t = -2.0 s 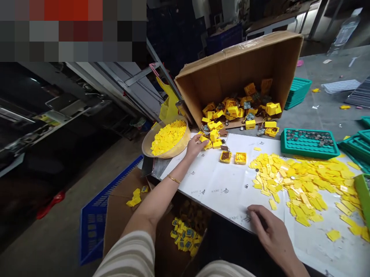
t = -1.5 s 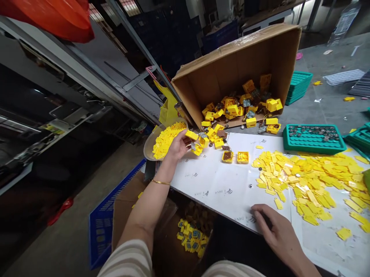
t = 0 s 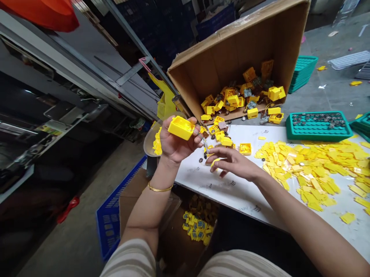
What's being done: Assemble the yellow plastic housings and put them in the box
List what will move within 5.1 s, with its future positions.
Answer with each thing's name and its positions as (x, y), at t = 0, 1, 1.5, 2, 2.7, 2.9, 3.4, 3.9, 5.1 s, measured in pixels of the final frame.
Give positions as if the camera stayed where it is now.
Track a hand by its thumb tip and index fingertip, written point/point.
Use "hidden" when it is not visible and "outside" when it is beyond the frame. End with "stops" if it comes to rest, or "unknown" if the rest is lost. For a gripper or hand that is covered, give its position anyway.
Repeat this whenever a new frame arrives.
yellow plastic housing with wired circuit board: (181, 128) (277, 217) (273, 204) (277, 208) (278, 213) (278, 215) (274, 213) (274, 230) (276, 211)
left hand: (172, 112)/(195, 121) (273, 207)/(282, 210) (276, 193)/(286, 200) (285, 218)/(282, 203) (280, 220)/(283, 204) (281, 222)/(286, 205) (285, 226)/(279, 209) (289, 234)/(285, 229) (280, 214)/(281, 205)
right hand: (213, 163)/(205, 152) (317, 229)/(307, 219) (312, 227)/(307, 220) (295, 218)/(291, 212) (284, 224)/(282, 221) (287, 224)/(290, 229) (303, 218)/(294, 209) (288, 209)/(280, 200) (292, 237)/(275, 228)

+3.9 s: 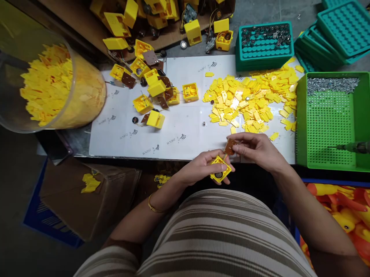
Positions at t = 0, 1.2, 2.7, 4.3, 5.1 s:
yellow plastic housing with wired circuit board: (220, 169) (221, 153) (222, 157) (245, 143) (269, 147)
grey electric screwdriver: (358, 147) (358, 147) (358, 147) hidden outside
left hand: (231, 168)/(229, 165) (225, 155)/(226, 146) (226, 162)/(230, 149) (247, 146)/(248, 137) (279, 148)/(273, 143)
right hand: (231, 148)/(226, 141) (233, 169)/(220, 167) (232, 157)/(227, 157) unknown

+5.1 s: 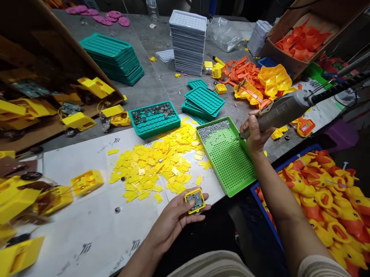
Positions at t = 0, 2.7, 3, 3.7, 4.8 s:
yellow plastic housing with wired circuit board: (195, 201) (166, 225) (135, 263) (96, 267) (86, 242)
grey electric screwdriver: (279, 113) hidden (252, 173) stops
left hand: (200, 200)/(200, 191) (153, 228)/(172, 211) outside/(147, 233) (87, 269)/(110, 238) (77, 249)/(90, 227)

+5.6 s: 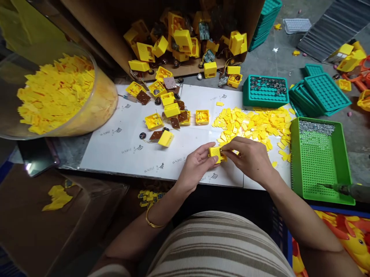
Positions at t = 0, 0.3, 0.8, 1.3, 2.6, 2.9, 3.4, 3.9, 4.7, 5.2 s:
yellow plastic housing with wired circuit board: (217, 154) (220, 162) (222, 158) (225, 159) (224, 164) (227, 169) (223, 155) (224, 158) (228, 167) (236, 169)
small flat yellow battery cover: hidden hidden hidden hidden hidden hidden hidden hidden (245, 154) (239, 169)
left hand: (220, 157)/(216, 144) (225, 165)/(221, 152) (224, 161)/(219, 151) (225, 156)/(226, 150) (233, 165)/(229, 157) (233, 172)/(233, 162) (219, 152)/(225, 149) (223, 156)/(224, 150) (231, 169)/(228, 159) (239, 172)/(237, 162)
right hand: (224, 152)/(223, 153) (227, 159)/(229, 157) (254, 129)/(250, 127) (257, 130)/(251, 127) (230, 165)/(232, 163) (228, 171)/(228, 162) (232, 164)/(227, 161) (230, 165)/(224, 162) (246, 150)/(242, 150) (238, 167)/(239, 168)

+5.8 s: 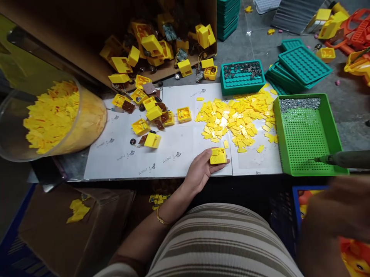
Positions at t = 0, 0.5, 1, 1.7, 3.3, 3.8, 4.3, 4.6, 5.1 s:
yellow plastic housing with wired circuit board: (218, 156) (231, 157) (261, 159) (259, 158) (219, 183) hidden hidden hidden hidden
yellow plastic housing with wired circuit board: (152, 141) (152, 141) (152, 141) (152, 141) (152, 141) (149, 140) (170, 168) (171, 170) (176, 165)
grey electric screwdriver: (349, 159) outside outside outside (315, 164) stops
small flat yellow battery cover: (219, 155) (232, 156) (262, 158) (260, 156) hidden hidden hidden hidden hidden
left hand: (213, 149)/(219, 150) (239, 151)/(236, 150) (270, 155)/(264, 154) (265, 154)/(261, 153) (226, 180)/(228, 180) (148, 152)/(140, 148) (166, 180)/(163, 167) (177, 178)/(164, 161) (183, 171)/(177, 158)

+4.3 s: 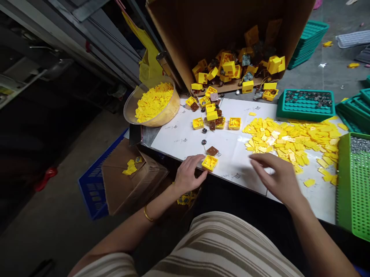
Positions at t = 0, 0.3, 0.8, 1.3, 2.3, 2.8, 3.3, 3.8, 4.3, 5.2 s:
yellow plastic housing with wired circuit board: (210, 162) (210, 164) (216, 162) (224, 167) (241, 170) (232, 161) (232, 168) (240, 168) (245, 168) (248, 178)
left hand: (204, 170)/(206, 159) (214, 172)/(207, 155) (224, 168)/(220, 156) (228, 162)/(230, 164) (239, 163)/(240, 165) (241, 171)/(233, 156) (230, 162)/(232, 160) (242, 173)/(242, 161) (248, 173)/(247, 162) (255, 187)/(250, 172)
right hand: (241, 156)/(239, 154) (206, 143)/(204, 142) (217, 141)/(213, 139) (243, 157)/(241, 159) (255, 173)/(252, 169) (256, 170)/(253, 167) (258, 170)/(253, 168) (253, 170)/(254, 169) (250, 175)/(250, 175) (268, 171)/(267, 160)

